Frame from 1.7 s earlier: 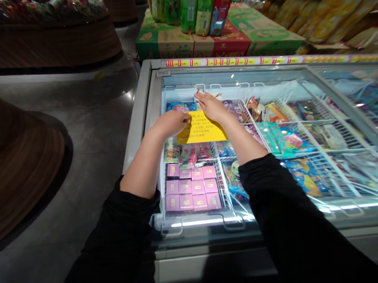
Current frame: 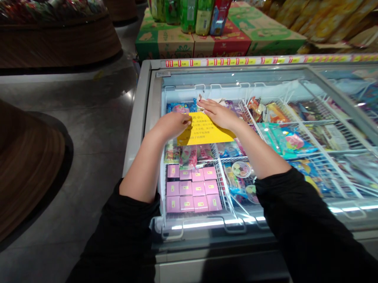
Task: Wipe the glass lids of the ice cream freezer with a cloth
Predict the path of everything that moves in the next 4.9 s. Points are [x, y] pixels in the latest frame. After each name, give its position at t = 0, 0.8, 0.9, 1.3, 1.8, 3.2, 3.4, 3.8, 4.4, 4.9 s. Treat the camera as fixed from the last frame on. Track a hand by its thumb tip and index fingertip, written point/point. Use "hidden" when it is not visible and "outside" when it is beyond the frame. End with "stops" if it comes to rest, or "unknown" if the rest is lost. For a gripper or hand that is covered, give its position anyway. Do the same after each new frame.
white patterned wiping cloth: [208, 102] [213, 101] [210, 97] [209, 98] [203, 99] [213, 90] [204, 85] [208, 94] [201, 94] [194, 86]
left hand: [187, 123]/[190, 125] [185, 120]/[190, 124] [187, 113]/[192, 116] [186, 111]/[191, 111] [186, 109]/[190, 109] stops
right hand: [201, 111]/[193, 103] [205, 108]/[198, 101] [199, 101]/[194, 95] [205, 105]/[196, 100] [200, 106]/[190, 100] [208, 96]/[200, 91] [200, 92]/[192, 87] [205, 102]/[195, 97] [198, 101]/[188, 97] [190, 94]/[181, 89]

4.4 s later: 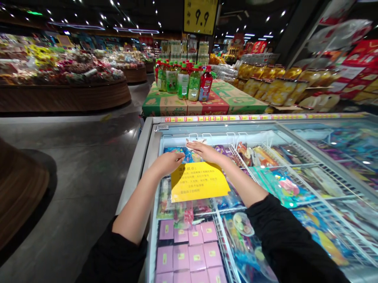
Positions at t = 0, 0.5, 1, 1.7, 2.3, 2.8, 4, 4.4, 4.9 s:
white patterned wiping cloth: [195, 144] [188, 137] [199, 134] [196, 133] [193, 135] [193, 147] [193, 142] [192, 131] [200, 131]
right hand: [192, 150]/[184, 146] [185, 143]/[178, 139] [194, 138]/[188, 133] [191, 138]/[184, 133] [189, 140]/[182, 136] [189, 154]/[180, 149] [190, 147]/[182, 142] [187, 135]/[181, 131] [195, 135]/[188, 131]

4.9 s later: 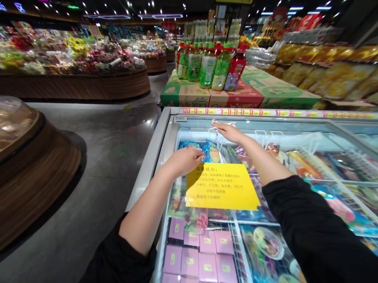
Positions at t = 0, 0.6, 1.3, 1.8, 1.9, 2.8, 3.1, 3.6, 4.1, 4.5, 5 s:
white patterned wiping cloth: [222, 126] [222, 125] [221, 121] [213, 123] [217, 121] [205, 118] [203, 123] [196, 121] [198, 117] [203, 122] [200, 125]
left hand: [201, 156]/[205, 158] [201, 157]/[205, 159] [201, 156]/[205, 159] [202, 156]/[205, 159] [202, 154]/[205, 158] [195, 146]/[197, 150] [194, 146]/[198, 150] [195, 146]/[198, 150] [195, 147]/[197, 151] [194, 145]/[198, 144] [174, 142]/[181, 129]
right hand: [216, 130]/[208, 126] [216, 131]/[209, 127] [213, 125]/[208, 121] [207, 127]/[201, 123] [211, 124]/[206, 120] [197, 122]/[193, 117] [198, 127]/[191, 124] [192, 125]/[185, 122] [192, 121]/[186, 117] [197, 127]/[190, 123] [198, 130]/[190, 127]

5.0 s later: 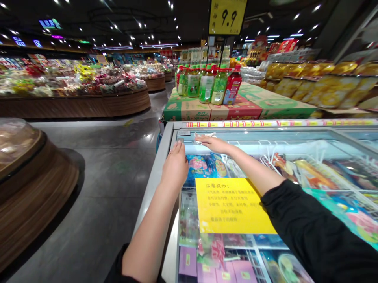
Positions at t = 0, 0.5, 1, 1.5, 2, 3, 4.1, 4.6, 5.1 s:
white patterned wiping cloth: [204, 138] [197, 140] [195, 137] [204, 140] [210, 146] [198, 150] [206, 145] [210, 149] [208, 159]
right hand: [202, 143]/[193, 140] [195, 146]/[186, 142] [191, 145]/[182, 142] [199, 146]/[191, 141] [205, 153]/[195, 149] [194, 160]/[183, 155] [200, 151]/[191, 145] [205, 158]/[194, 151] [206, 168]/[193, 162]

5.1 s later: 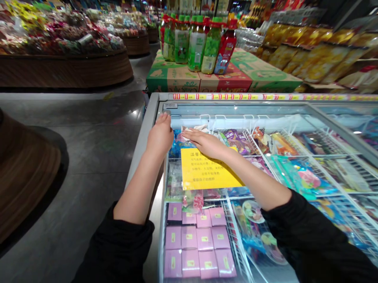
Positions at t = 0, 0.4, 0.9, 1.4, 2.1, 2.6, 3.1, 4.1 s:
white patterned wiping cloth: [194, 131] [188, 127] [194, 127] [206, 134] [202, 136] [203, 145] [196, 150] [196, 141]
left hand: [167, 129]/[172, 116] [167, 129]/[172, 116] [167, 130]/[173, 115] [168, 138]/[176, 126] [164, 169]/[174, 149] stops
right hand: [192, 140]/[179, 135] [183, 136]/[172, 129] [190, 137]/[179, 129] [199, 141]/[188, 134] [193, 143]/[185, 135] [197, 152]/[187, 143] [190, 159]/[179, 150] [185, 150]/[183, 138]

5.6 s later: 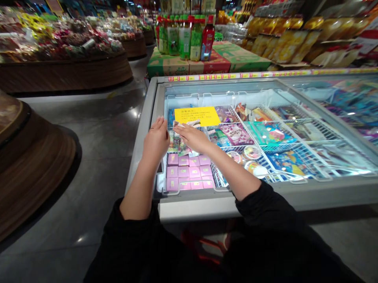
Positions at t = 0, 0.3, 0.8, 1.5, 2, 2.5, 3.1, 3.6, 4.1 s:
white patterned wiping cloth: [185, 127] [197, 121] [190, 126] [198, 124] [193, 137] [183, 134] [184, 131] [192, 132] [206, 147]
left hand: [166, 131]/[171, 120] [165, 131]/[171, 119] [165, 131]/[171, 122] [166, 130]/[171, 121] [167, 131]/[172, 119] [167, 130]/[172, 119] [167, 130]/[173, 123] [169, 129]/[173, 120] [167, 152]/[172, 136]
right hand: [182, 136]/[172, 129] [189, 129]/[183, 122] [186, 134]/[176, 128] [192, 134]/[182, 127] [190, 148]/[178, 141] [181, 144]/[170, 137] [182, 141]/[172, 133] [191, 144]/[181, 134] [201, 158]/[189, 148]

